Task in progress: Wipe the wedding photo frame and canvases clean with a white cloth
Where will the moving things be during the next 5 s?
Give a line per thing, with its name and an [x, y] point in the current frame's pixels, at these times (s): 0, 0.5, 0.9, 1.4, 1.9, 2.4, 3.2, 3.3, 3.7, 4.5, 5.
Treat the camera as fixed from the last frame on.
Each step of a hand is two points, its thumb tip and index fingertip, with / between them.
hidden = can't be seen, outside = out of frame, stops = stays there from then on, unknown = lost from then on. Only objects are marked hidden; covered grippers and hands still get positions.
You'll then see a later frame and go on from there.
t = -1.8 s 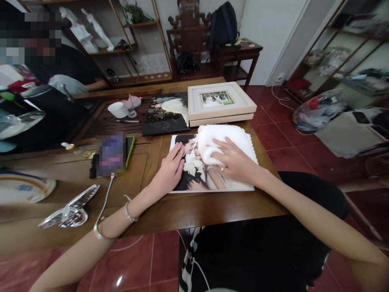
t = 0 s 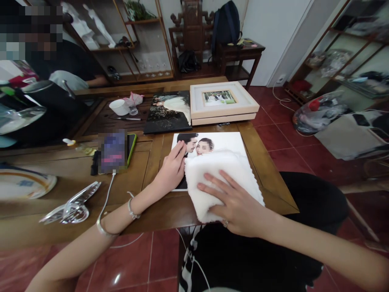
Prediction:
white cleaning cloth: [222, 184] [216, 139] [219, 151] [223, 179] [212, 136] [220, 181] [214, 136] [217, 142] [220, 191] [203, 149] [221, 183]
left hand: [184, 159]/[188, 145] [185, 158]/[189, 145] [185, 159]/[188, 145] [186, 159]/[188, 146] [187, 158]/[190, 146] [183, 160]/[190, 146] [187, 159]/[191, 146] [186, 158]/[190, 146] [184, 158]/[191, 145] [179, 151]/[183, 135] [185, 156]/[190, 143]
right hand: [218, 213]/[207, 212] [208, 153]/[200, 151] [210, 170]/[199, 167] [216, 206]/[205, 203] [202, 150]/[194, 146] [212, 207]/[203, 205] [204, 151]/[196, 146] [207, 158]/[197, 154] [220, 221]/[208, 218] [197, 170]/[186, 167] [226, 210]/[215, 214]

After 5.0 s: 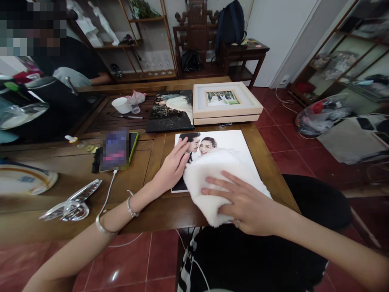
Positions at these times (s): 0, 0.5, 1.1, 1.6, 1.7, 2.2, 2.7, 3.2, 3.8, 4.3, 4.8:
white cleaning cloth: [224, 185] [230, 141] [201, 136] [244, 133] [247, 137] [256, 185] [243, 137] [250, 156] [249, 169] [239, 134] [250, 190]
left hand: [188, 156]/[193, 143] [192, 160]/[198, 149] [192, 160]/[199, 154] [195, 166]/[199, 154] [194, 164]/[198, 154] [191, 161]/[194, 148] stops
right hand: [229, 213]/[217, 216] [216, 152]/[214, 151] [192, 145]/[191, 147] [240, 145]/[242, 148] [241, 151]/[241, 153] [263, 217]/[265, 220] [239, 148]/[240, 150] [247, 175]/[245, 178] [253, 197]/[249, 200] [233, 145]/[233, 148] [249, 219]/[240, 220]

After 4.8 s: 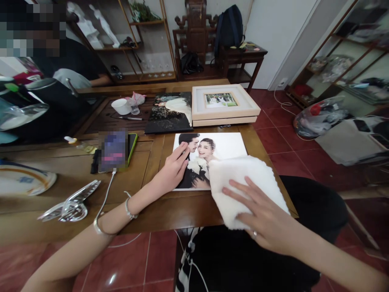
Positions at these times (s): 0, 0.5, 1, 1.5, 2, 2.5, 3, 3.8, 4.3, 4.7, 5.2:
white cleaning cloth: [247, 191] [237, 155] [234, 139] [240, 191] [229, 143] [228, 135] [233, 179] [226, 140] [226, 168] [226, 190] [221, 141]
right hand: [245, 218]/[237, 220] [235, 173]/[227, 172] [229, 155]/[224, 155] [241, 219]/[236, 223] [224, 160]/[215, 157] [220, 143]/[215, 143] [225, 206]/[217, 204] [218, 153]/[212, 150] [219, 186]/[210, 182] [215, 217]/[214, 216] [209, 156]/[203, 152]

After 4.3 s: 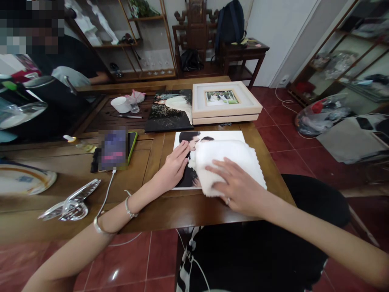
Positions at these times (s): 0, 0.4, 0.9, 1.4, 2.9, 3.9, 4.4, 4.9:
white cleaning cloth: [229, 167] [228, 189] [223, 139] [224, 169] [222, 166] [212, 135] [207, 143] [211, 191]
left hand: [187, 159]/[193, 146] [187, 158]/[193, 146] [187, 159]/[193, 146] [187, 159]/[193, 145] [187, 159]/[194, 145] [187, 159]/[193, 146] [181, 152]/[186, 137] [180, 150]/[188, 139]
right hand: [221, 185]/[212, 181] [217, 216]/[216, 216] [211, 155]/[205, 150] [215, 193]/[205, 190] [212, 190]/[202, 187] [202, 148]/[196, 146] [198, 163]/[189, 159] [209, 220]/[200, 220]

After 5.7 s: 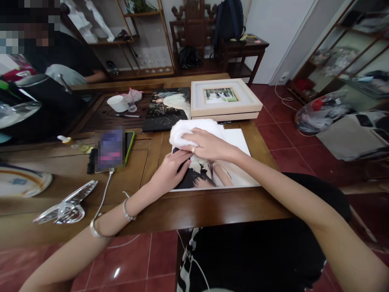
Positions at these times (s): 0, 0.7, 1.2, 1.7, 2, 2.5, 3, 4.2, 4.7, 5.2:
white cleaning cloth: [196, 134] [239, 132] [249, 167] [247, 178] [240, 143] [238, 136] [243, 186] [234, 145] [239, 187] [231, 139]
right hand: [185, 146]/[183, 147] [232, 142]/[234, 145] [251, 192]/[244, 195] [250, 203]/[245, 209] [238, 160]/[237, 163] [232, 149]/[230, 150] [247, 212]/[242, 218] [228, 164]/[221, 163] [239, 217]/[232, 219] [225, 154]/[219, 153]

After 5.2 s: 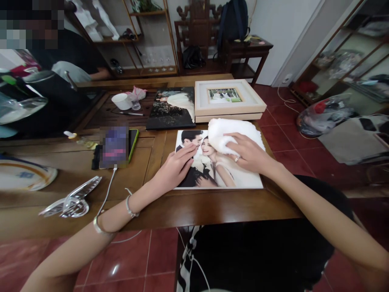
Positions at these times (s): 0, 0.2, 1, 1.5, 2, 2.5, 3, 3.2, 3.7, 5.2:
white cleaning cloth: [236, 139] [233, 133] [233, 186] [231, 138] [234, 146] [239, 190] [240, 138] [236, 138] [212, 189] [224, 134]
left hand: [193, 160]/[201, 150] [193, 160]/[202, 150] [193, 160]/[202, 151] [193, 160]/[201, 150] [193, 159]/[201, 149] [193, 159]/[202, 150] [193, 159]/[202, 150] [192, 158]/[201, 147] [185, 149]/[192, 136] [197, 164]/[200, 155]
right hand: [229, 154]/[224, 153] [225, 145]/[220, 145] [230, 216]/[221, 213] [223, 152]/[218, 150] [224, 161]/[219, 159] [228, 217]/[218, 209] [222, 151]/[217, 147] [218, 152]/[212, 147] [202, 216]/[195, 215] [215, 146]/[214, 149]

